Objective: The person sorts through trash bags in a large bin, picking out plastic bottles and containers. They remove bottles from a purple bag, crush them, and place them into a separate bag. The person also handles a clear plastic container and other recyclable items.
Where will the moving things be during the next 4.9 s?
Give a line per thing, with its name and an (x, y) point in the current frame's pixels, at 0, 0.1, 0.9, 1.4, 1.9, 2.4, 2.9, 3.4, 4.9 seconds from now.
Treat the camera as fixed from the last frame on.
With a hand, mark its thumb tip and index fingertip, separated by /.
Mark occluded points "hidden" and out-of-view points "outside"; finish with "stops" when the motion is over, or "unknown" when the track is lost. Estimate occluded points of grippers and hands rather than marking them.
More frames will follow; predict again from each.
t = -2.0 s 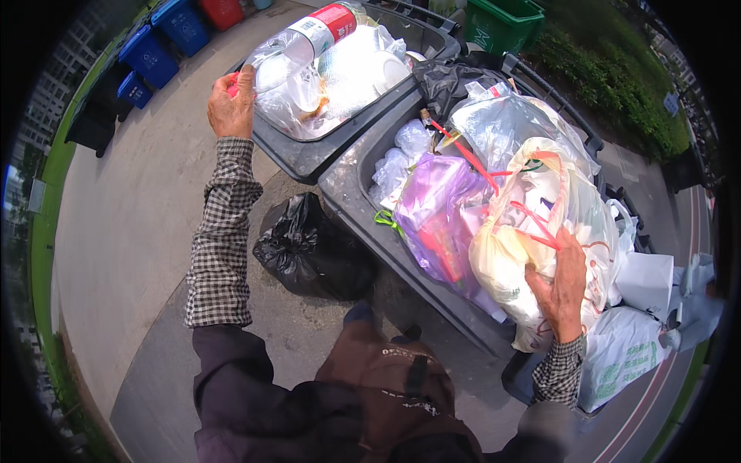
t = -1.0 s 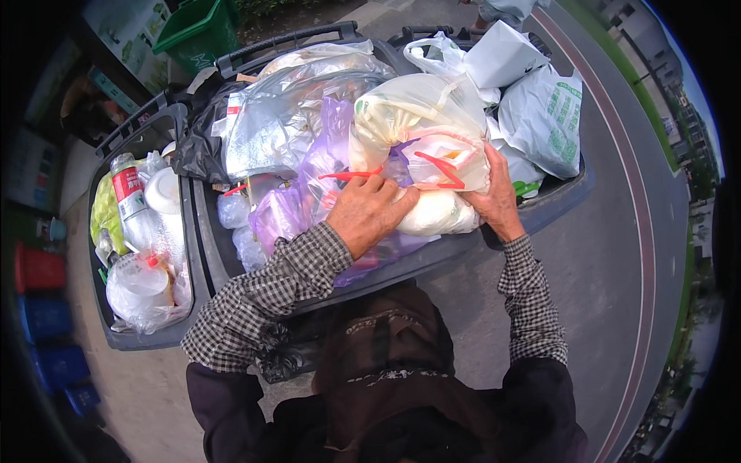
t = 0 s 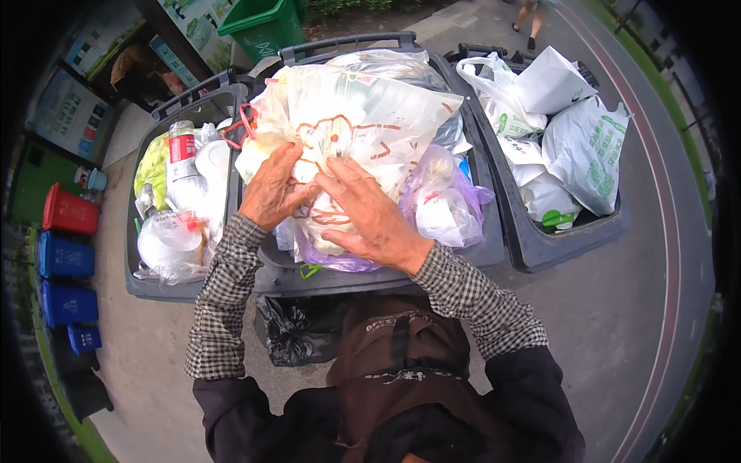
cream plastic bag with red cartoon print: (342, 145) (349, 146) (308, 166) (317, 169) (298, 188) (299, 180) (296, 173) (307, 185) (319, 230)
clear bottle with green label: hidden hidden (321, 110) (321, 110) (321, 110) (255, 91) (151, 141) (164, 163) (164, 163)
left hand: (316, 187)/(303, 147) (321, 194)/(306, 152) (248, 154)/(253, 157) (268, 115)/(261, 110) (368, 136)/(351, 127) (220, 90)/(238, 97) (107, 194)/(121, 197) (182, 170)/(165, 156) (317, 238)/(307, 208)
right hand: (331, 226)/(322, 172) (342, 220)/(335, 169) (374, 141)/(375, 96) (377, 157)/(371, 100) (362, 164)/(348, 110) (368, 161)/(358, 104) (371, 149)/(359, 121) (325, 212)/(305, 169) (358, 258)/(317, 201)

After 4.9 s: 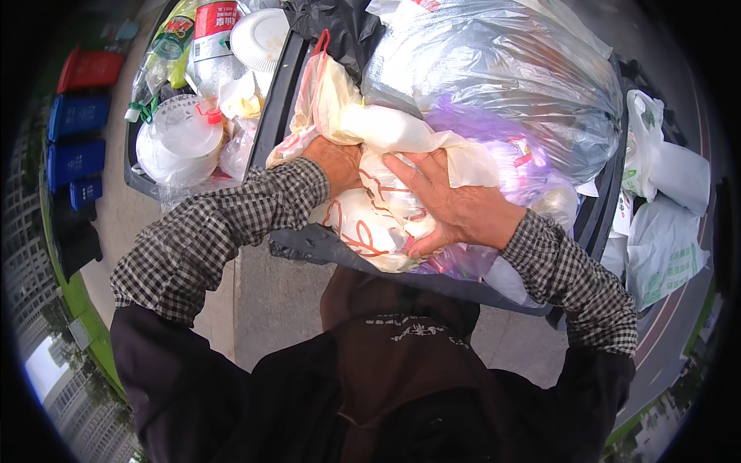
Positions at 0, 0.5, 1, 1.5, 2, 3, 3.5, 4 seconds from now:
cream plastic bag with red cartoon print: (376, 179) (376, 169) (378, 168) (364, 146) (383, 138) stops
white tote bag with black handles: (680, 177) (680, 177) (680, 177) (680, 177) (680, 177) (671, 152) (599, 146) (438, 106)
crumpled brown paper: hidden hidden hidden hidden hidden (680, 153) (643, 210) (588, 244)
left hand: (367, 179)/(366, 134) (366, 170)/(356, 140) (347, 166)/(345, 155) (331, 150)/(339, 127) (574, 122)/(609, 94) (650, 145)/(666, 147) (566, 188)/(594, 176) (295, 147)/(275, 123)
right hand: (416, 255)/(392, 161) (410, 228)/(401, 149) (399, 232)/(400, 159) (381, 209)/(385, 140) (565, 276)/(592, 235) (674, 266)/(678, 257) (671, 291)/(699, 248) (612, 339)/(669, 345)

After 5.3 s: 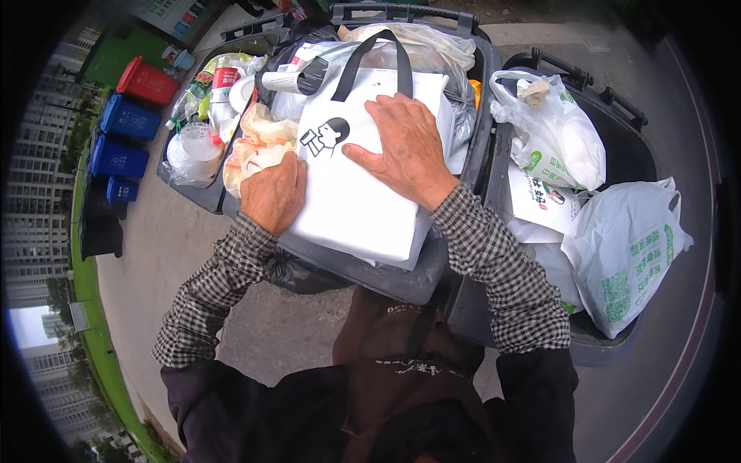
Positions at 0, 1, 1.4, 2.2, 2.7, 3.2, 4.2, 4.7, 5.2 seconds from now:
white tote bag with black handles: (368, 168) (378, 179) (374, 179) (385, 179) (400, 182) (401, 171) stops
pale plastic bag with green QR code: (625, 252) (625, 252) (625, 252) (625, 252) (625, 252) (609, 229) (627, 233) (360, 145) (267, 152)
left hand: (303, 166)/(296, 157) (367, 175)/(381, 155) (388, 181)/(394, 160) (386, 179)/(390, 165) (373, 167)/(380, 156) (361, 151)/(369, 137) (591, 222)/(595, 198) outside (256, 82)/(250, 65)
right hand: (351, 151)/(375, 105) (386, 158)/(386, 137) (395, 165)/(396, 136) (382, 169)/(386, 149) (532, 185)/(562, 161) (618, 232)/(624, 246) (621, 275)/(640, 261) (646, 91)/outside (296, 126)/(312, 117)

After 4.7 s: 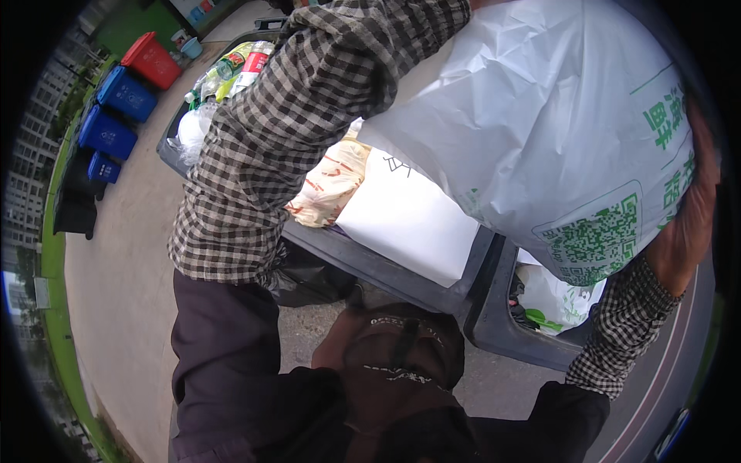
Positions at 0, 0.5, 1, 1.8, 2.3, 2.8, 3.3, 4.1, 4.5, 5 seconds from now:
pale plastic bag with green QR code: (550, 139) (342, 133) (339, 143) (340, 153) (337, 142) (337, 152) (327, 152) (339, 165) (345, 162) (365, 157)
left hand: outside (327, 58)/(319, 41) (335, 121)/(349, 101) (323, 124)/(326, 116) (296, 100)/(298, 96) (296, 107)/(296, 100) (329, 193)/(345, 159) (340, 159)/(329, 139) (362, 157)/(342, 147) (277, 222)/(282, 215)
right hand: (690, 157)/(685, 104) (373, 112)/(384, 110) (375, 112)/(398, 110) (333, 87)/(347, 69) (333, 94)/(344, 93) (342, 101)/(354, 102) (338, 93)/(352, 95) (343, 107)/(354, 109) (351, 107)/(362, 108) (380, 102)/(383, 97)

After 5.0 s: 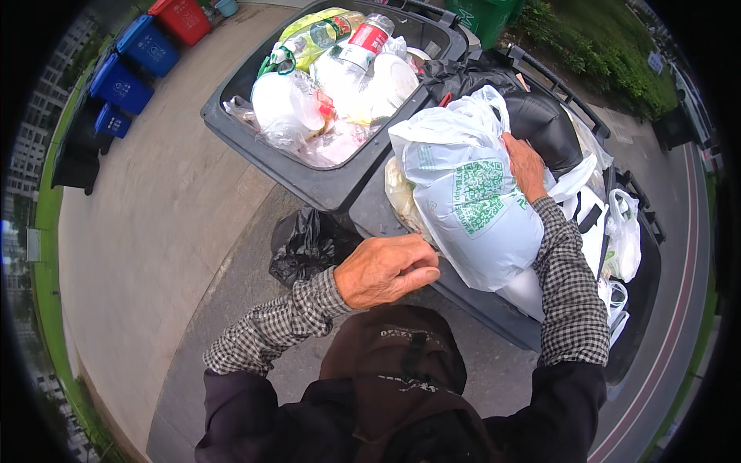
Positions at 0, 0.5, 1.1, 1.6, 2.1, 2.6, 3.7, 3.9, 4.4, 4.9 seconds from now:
small knife with black handle: hidden hidden hidden hidden hidden hidden (560, 76) (539, 73) (468, 70) (446, 124)
left hand: (434, 277)/(432, 266) (387, 360)/(389, 345) (409, 372)/(405, 358) (415, 372)/(411, 364) (420, 377)/(414, 375) (445, 362)/(462, 350) (561, 59)/(559, 59) (543, 121)/(546, 122) (459, 53)/(465, 50) (439, 131)/(439, 118)
right hand: (503, 145)/(503, 139) (506, 147)/(501, 126) (479, 135)/(481, 138) (473, 135)/(472, 135) (471, 134)/(472, 135) (471, 136)/(472, 136) (482, 141)/(485, 147) (482, 145)/(486, 147) (482, 147)/(486, 145) (482, 148)/(486, 137)

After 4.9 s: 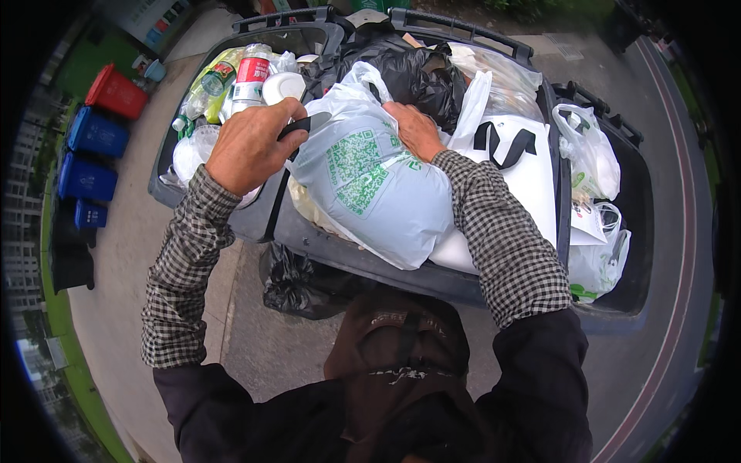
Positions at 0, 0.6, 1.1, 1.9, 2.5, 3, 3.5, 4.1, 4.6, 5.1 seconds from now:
pale plastic bag with green QR code: (373, 179) (370, 180) (385, 156) (395, 155) (395, 165) (394, 153) stops
small knife with black handle: (306, 124) (356, 98) (355, 116) hidden hidden (410, 339) hidden hidden hidden hidden
white plastic bag with green print: (588, 153) (588, 153) (588, 153) (588, 153) (588, 153) (588, 153) (588, 153) (581, 149) (581, 153) (614, 174)
left hand: (301, 134)/(298, 122) (345, 115)/(341, 106) (349, 125)/(352, 115) (354, 124)/(352, 114) (335, 107)/(338, 104) (401, 350)/(412, 338) (445, 372)/(456, 354) (454, 354)/(452, 339) (432, 352)/(433, 339) (523, 336)/(529, 320)
right hand: (386, 124)/(387, 111) (393, 170)/(392, 113) (383, 244)/(367, 192) (361, 215)/(358, 172) (366, 209)/(364, 169) (452, 249)/(453, 216) (574, 210)/(572, 204) (551, 171)/(552, 164) (550, 163)/(560, 158) (618, 203)/(613, 202)

